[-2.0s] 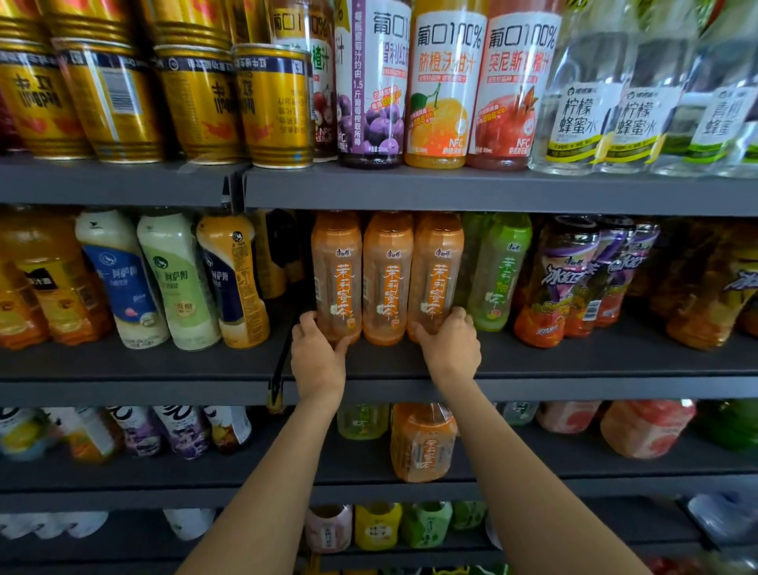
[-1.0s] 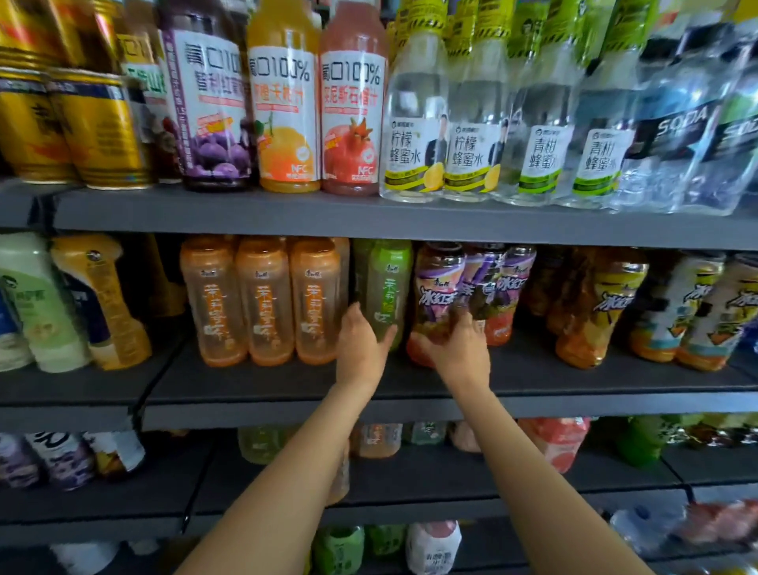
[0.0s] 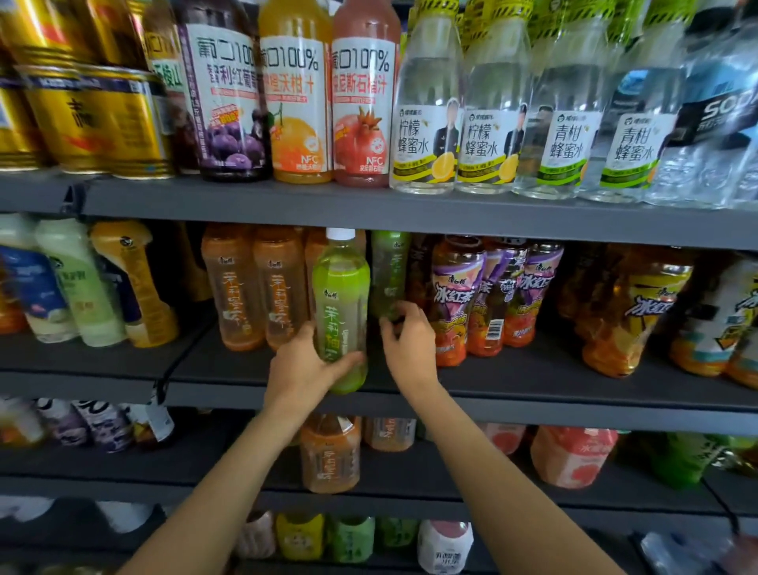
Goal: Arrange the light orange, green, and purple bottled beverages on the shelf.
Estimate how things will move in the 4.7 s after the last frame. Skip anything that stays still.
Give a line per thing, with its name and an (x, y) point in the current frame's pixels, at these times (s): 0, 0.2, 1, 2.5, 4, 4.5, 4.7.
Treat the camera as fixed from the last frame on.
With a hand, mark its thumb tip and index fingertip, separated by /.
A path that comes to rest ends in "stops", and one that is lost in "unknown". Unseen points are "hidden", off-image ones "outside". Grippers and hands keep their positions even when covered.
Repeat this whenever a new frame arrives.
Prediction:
green tea bottle: (340, 311) (305, 308) (302, 307) (383, 291) (400, 290) stops
purple-label iced tea bottle: (454, 301) (454, 301) (454, 301) (454, 301) (454, 298) (418, 304) (380, 312)
left hand: (362, 348)/(326, 324) (329, 345)/(295, 323) (326, 345)/(295, 314) (392, 328)/(364, 333) (403, 317)/(361, 297) (442, 325)/(401, 302) (403, 330)/(366, 298)
right hand: (384, 316)/(396, 303) (375, 294)/(402, 281) (363, 296)/(406, 283) (434, 337)/(473, 322) (434, 338)/(471, 325) (404, 359)/(429, 336) (410, 346)/(414, 332)

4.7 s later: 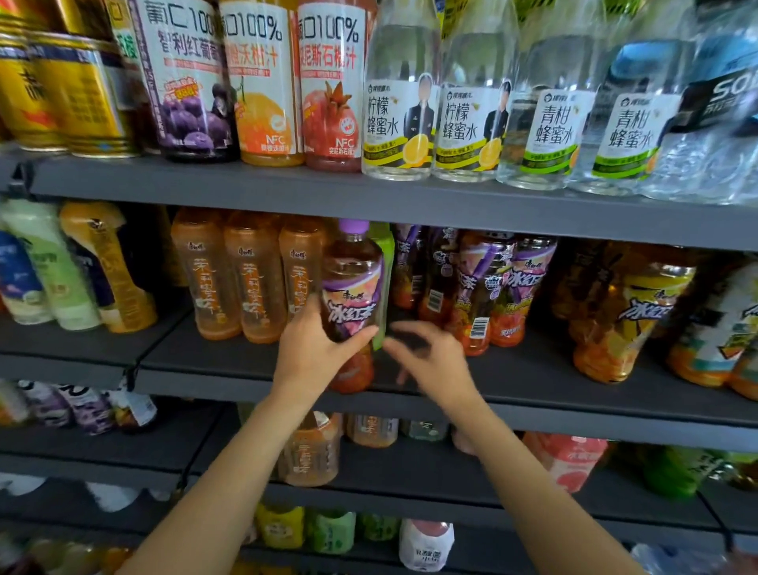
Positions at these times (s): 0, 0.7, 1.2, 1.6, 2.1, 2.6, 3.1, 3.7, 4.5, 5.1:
purple-label iced tea bottle: (352, 306) (331, 304) (330, 302) (330, 301) (329, 301) (329, 301) (327, 300) (328, 299) (423, 288) (420, 279)
purple-label iced tea bottle: (441, 275) (439, 267) (416, 281) (444, 296) (552, 310) stops
left hand: (375, 326)/(339, 290) (351, 326)/(322, 282) (351, 326)/(323, 283) (355, 322)/(322, 282) (355, 324)/(321, 285) (353, 321)/(318, 283) (353, 324)/(324, 282) (353, 324)/(321, 283) (443, 310)/(400, 293) (426, 310)/(395, 283)
right hand: (383, 343)/(390, 327) (428, 296)/(454, 281) (412, 320)/(433, 299) (435, 336)/(457, 317) (535, 361)/(566, 332) (403, 283)/(423, 275) (405, 287)/(419, 279) (403, 300)/(427, 283) (464, 329)/(499, 320) (462, 331)/(498, 318)

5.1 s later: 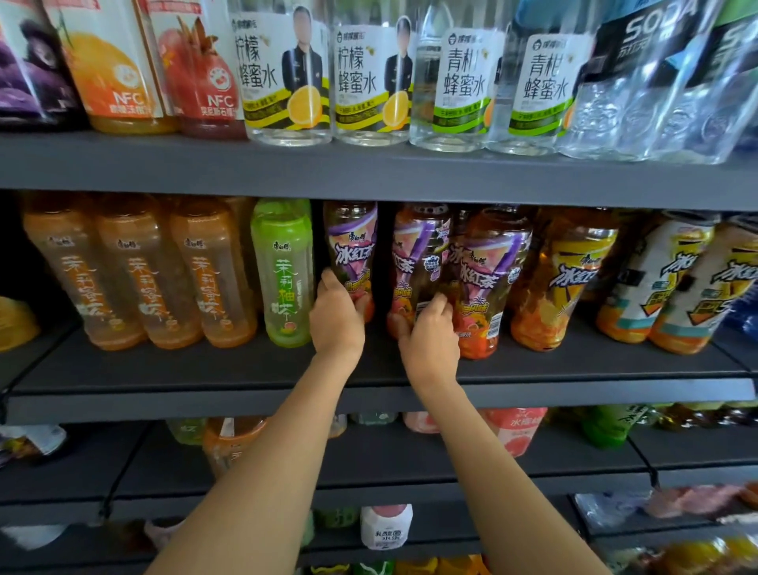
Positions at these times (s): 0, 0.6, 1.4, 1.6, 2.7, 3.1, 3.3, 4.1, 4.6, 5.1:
purple-label iced tea bottle: (418, 269) (386, 277) (345, 269) stops
purple-label iced tea bottle: (488, 282) (488, 282) (488, 282) (488, 282) (485, 278) (503, 279) stops
left hand: (359, 294)/(324, 267) (366, 307)/(334, 277) (348, 294)/(321, 283) (352, 300)/(320, 284) (365, 312)/(320, 288) (366, 316)/(321, 277) (369, 315)/(327, 288) stops
right hand: (397, 313)/(434, 295) (367, 332)/(396, 319) (353, 314)/(366, 308) (352, 318)/(365, 309) (457, 326)/(499, 307) (476, 321)/(508, 296) (397, 286)/(421, 259) (399, 293)/(418, 269) (385, 275)/(413, 262) (395, 276)/(419, 261)

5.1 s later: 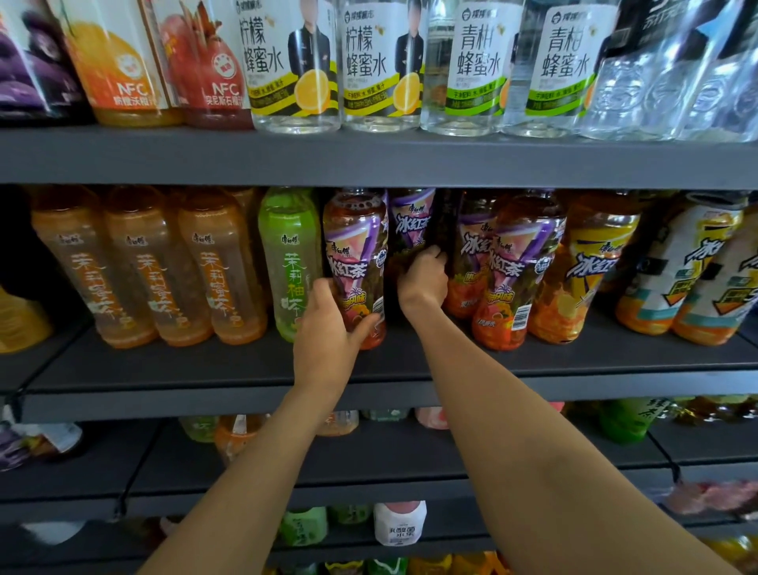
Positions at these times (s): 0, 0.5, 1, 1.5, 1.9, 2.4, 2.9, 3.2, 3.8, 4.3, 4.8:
purple-label iced tea bottle: (471, 254) (471, 254) (471, 254) (471, 254) (483, 255) (432, 274) (438, 274) (454, 265) stops
purple-label iced tea bottle: (516, 270) (520, 269) (434, 263) (418, 249) (417, 252) hidden hidden hidden hidden hidden hidden
purple-label iced tea bottle: hidden hidden hidden hidden hidden (478, 238) (478, 238) (475, 239) (487, 263) (438, 292) (400, 289)
left hand: (377, 310)/(337, 283) (379, 311)/(339, 285) (378, 309)/(336, 285) (378, 309)/(337, 282) (379, 308)/(337, 285) (379, 308)/(335, 285) (379, 307)/(330, 286) (400, 302)/(370, 279) (422, 309)/(389, 274) (467, 319)/(410, 275) (423, 313)/(384, 262)
right hand: (405, 269)/(429, 252) (498, 285)/(569, 257) (414, 292)/(451, 285) (401, 274)/(433, 260) (453, 277)/(489, 276) (406, 309)/(441, 296) (408, 299)/(430, 287) (467, 260)/(494, 256) (466, 296)/(497, 286) (425, 355)/(436, 323) (444, 243)/(458, 240)

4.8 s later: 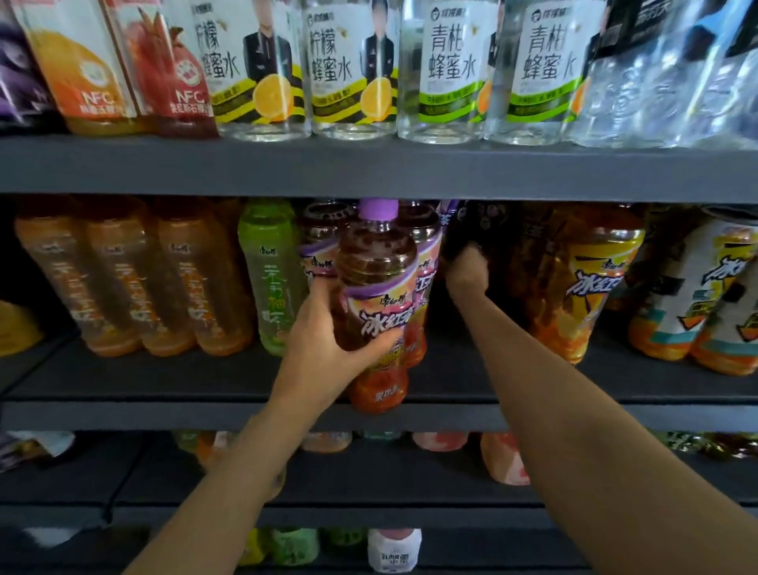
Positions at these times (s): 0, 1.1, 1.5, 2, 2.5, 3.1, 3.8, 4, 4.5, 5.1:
purple-label iced tea bottle: (322, 258) (322, 258) (322, 258) (322, 258) (322, 258) (330, 284) (337, 284) (340, 285) stops
purple-label iced tea bottle: (422, 273) (422, 273) (422, 273) (410, 288) (415, 286) (408, 286) (405, 285) (407, 286) stops
purple-label iced tea bottle: (378, 307) (386, 312) (486, 298) (471, 284) stops
purple-label iced tea bottle: (474, 237) (464, 265) hidden hidden hidden hidden hidden hidden hidden hidden
left hand: (403, 333)/(363, 277) (407, 336)/(368, 295) (506, 301)/(456, 277) (422, 339)/(372, 301) (417, 327)/(379, 306) (354, 324)/(310, 300) (352, 326)/(314, 293) (356, 330)/(316, 294) (392, 352)/(366, 313) (413, 332)/(384, 322)
right hand: (443, 255)/(459, 253) (459, 297)/(485, 275) (486, 349)/(483, 306) (447, 323)/(481, 305) (444, 315)/(482, 303) (395, 318)/(427, 310) (392, 318)/(426, 313) (392, 316)/(426, 311) (459, 317)/(511, 300) (459, 336)/(492, 318)

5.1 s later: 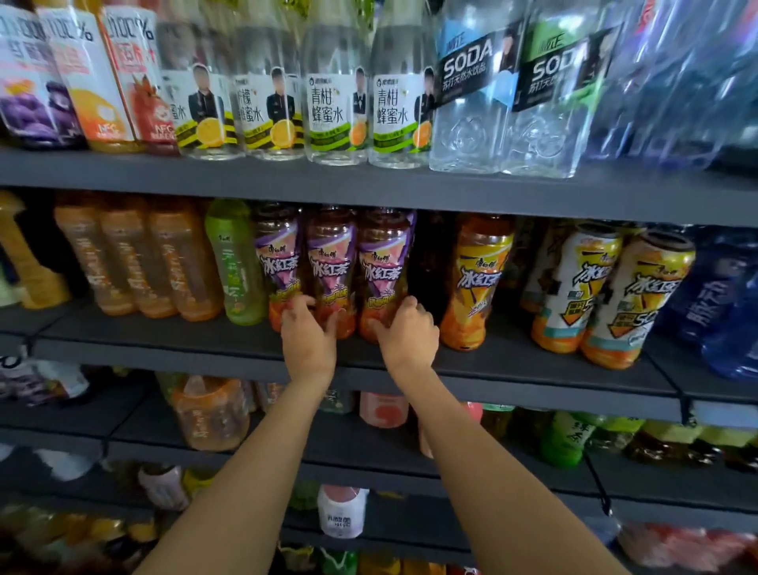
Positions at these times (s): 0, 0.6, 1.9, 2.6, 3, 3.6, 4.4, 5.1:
yellow-label iced tea bottle: (477, 282) (462, 283) (413, 290) (419, 289) (490, 280) (511, 284) (378, 292) (377, 290)
yellow-label iced tea bottle: hidden (501, 252) (475, 259) (482, 262) (479, 265) (473, 268) (479, 265) (508, 277)
left hand: (333, 310)/(312, 301) (451, 306)/(420, 271) (436, 303)/(395, 276) (443, 302)/(401, 277) (506, 294)/(463, 271) (420, 308)/(395, 289) (402, 306)/(360, 276) (402, 306)/(356, 274)
right hand: (371, 316)/(404, 305) (446, 312)/(474, 307) (447, 293)/(483, 284) (457, 295)/(499, 278) (475, 332)/(490, 307) (490, 316)/(513, 304) (458, 299)/(487, 287) (413, 285)/(430, 262)

